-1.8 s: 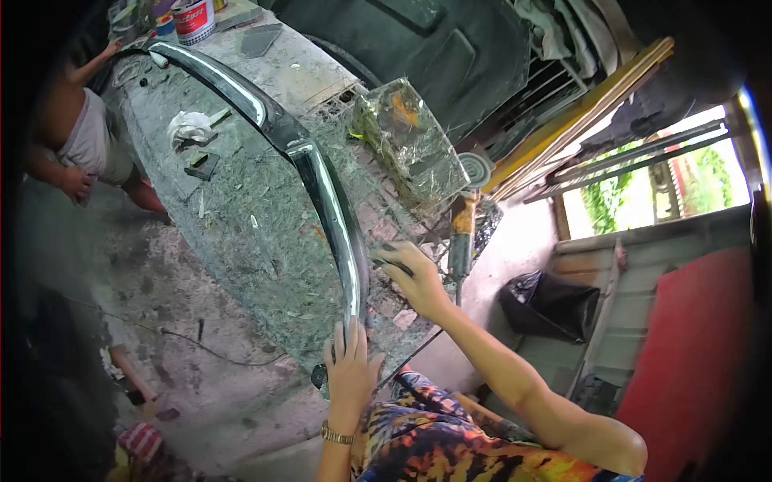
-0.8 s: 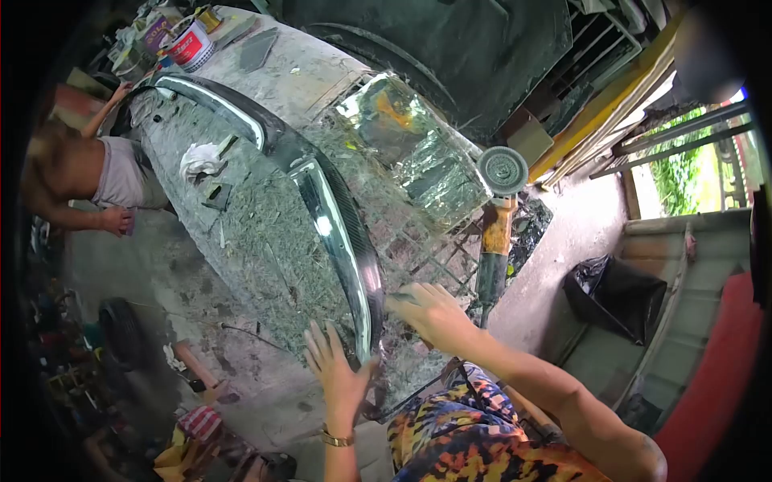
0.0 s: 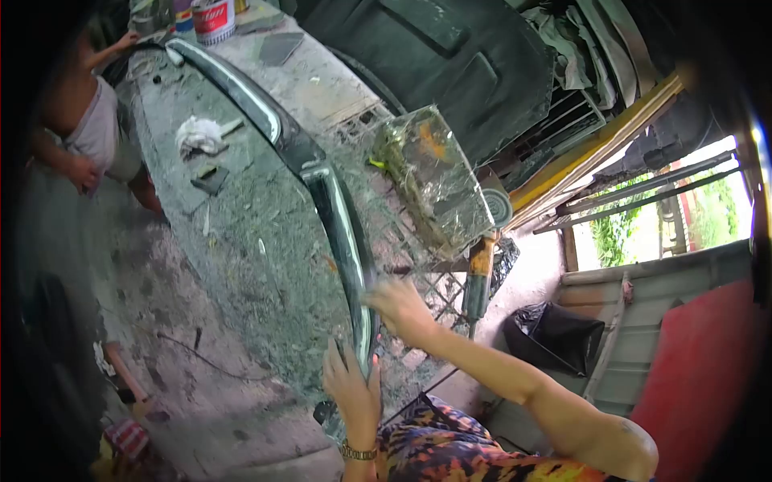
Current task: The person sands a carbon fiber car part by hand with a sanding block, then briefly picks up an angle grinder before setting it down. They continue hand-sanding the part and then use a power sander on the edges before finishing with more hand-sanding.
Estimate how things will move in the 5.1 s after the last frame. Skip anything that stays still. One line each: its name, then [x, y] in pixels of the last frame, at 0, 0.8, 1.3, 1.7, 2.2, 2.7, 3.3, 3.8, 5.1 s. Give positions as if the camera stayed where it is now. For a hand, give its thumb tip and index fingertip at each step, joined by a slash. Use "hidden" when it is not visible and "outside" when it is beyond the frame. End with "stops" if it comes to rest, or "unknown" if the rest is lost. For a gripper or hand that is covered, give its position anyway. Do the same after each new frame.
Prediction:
rectangular sanding block: [372, 299] [368, 386] [357, 411] [348, 400] [340, 403] [322, 440] [322, 438] [342, 402] [345, 405]
left hand: [378, 364]/[345, 343] [359, 417]/[310, 401] [355, 418]/[301, 407] [359, 420]/[309, 409] [363, 417]/[327, 413] [364, 418]/[329, 414] [366, 418]/[329, 411] [361, 416]/[319, 411] [363, 416]/[322, 413]
right hand: [378, 308]/[363, 293] [380, 391]/[357, 381] [369, 416]/[351, 409] [363, 408]/[348, 407] [353, 411]/[343, 412] [341, 439]/[334, 441] [343, 435]/[334, 438] [354, 415]/[345, 415] [360, 411]/[354, 411]

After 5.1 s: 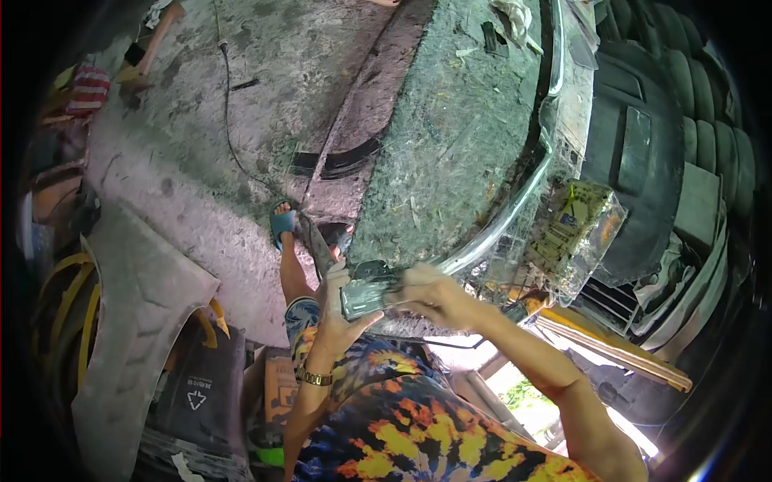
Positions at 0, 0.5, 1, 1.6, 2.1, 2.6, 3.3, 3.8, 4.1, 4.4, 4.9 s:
rectangular sanding block: [396, 290] [384, 291] [407, 285] [413, 283] [350, 295] [380, 291] [511, 316] [527, 353] [528, 360] [533, 356] [524, 351]
left hand: [377, 312]/[347, 271] [379, 314]/[357, 275] [380, 312]/[351, 272] [380, 312]/[350, 271] [382, 319]/[357, 278] [380, 312]/[352, 272] [352, 336]/[353, 300] [399, 307]/[432, 240] [527, 226]/[542, 185] [440, 317]/[453, 284] [395, 329]/[413, 296]
right hand: [403, 309]/[397, 303] [391, 313]/[378, 303] [413, 305]/[399, 293] [420, 300]/[411, 293] [366, 313]/[344, 305] [383, 311]/[372, 306] [510, 320]/[508, 305] [522, 361]/[529, 345] [524, 367]/[530, 353] [537, 355]/[538, 341] [529, 353]/[527, 338]

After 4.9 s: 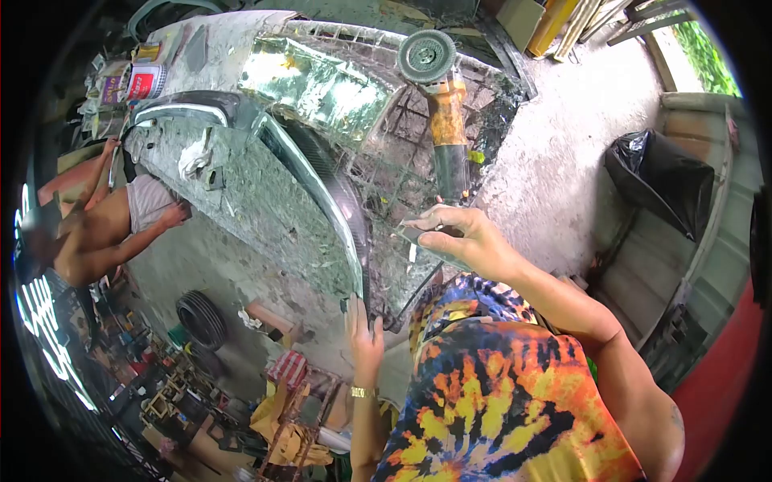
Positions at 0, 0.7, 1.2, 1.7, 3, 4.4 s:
rectangular sanding block: [422, 237] [420, 250] [420, 295] [368, 320] [345, 319] [348, 326]
small piece of sandpaper: hidden hidden hidden hidden [256, 212] [341, 254]
left hand: [383, 316]/[363, 295] [362, 291]/[311, 274] [345, 235]/[297, 211] [380, 342]/[358, 306] [334, 327]/[338, 318] [339, 337]/[350, 337]
right hand: [419, 239]/[408, 225] [405, 243]/[396, 237] [406, 281]/[401, 270] [362, 319]/[355, 304] [257, 217]/[252, 215] [345, 249]/[343, 250]

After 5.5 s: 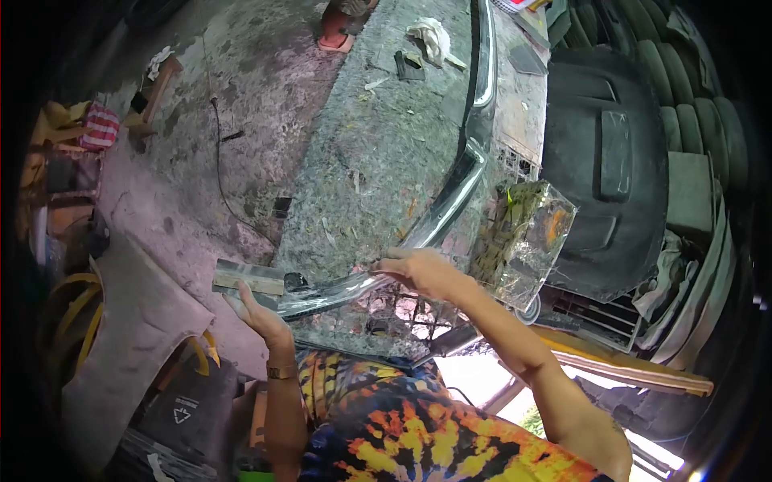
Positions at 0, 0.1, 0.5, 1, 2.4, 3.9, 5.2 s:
small piece of sandpaper: [378, 268] [386, 268] [379, 272] [380, 272] [362, 282] [360, 279] [347, 282]
right hand: [392, 276]/[381, 268] [397, 277]/[385, 269] [392, 281]/[377, 275] [392, 279]/[378, 275] [374, 290]/[358, 284] [369, 284]/[355, 282] [353, 289]/[347, 285]

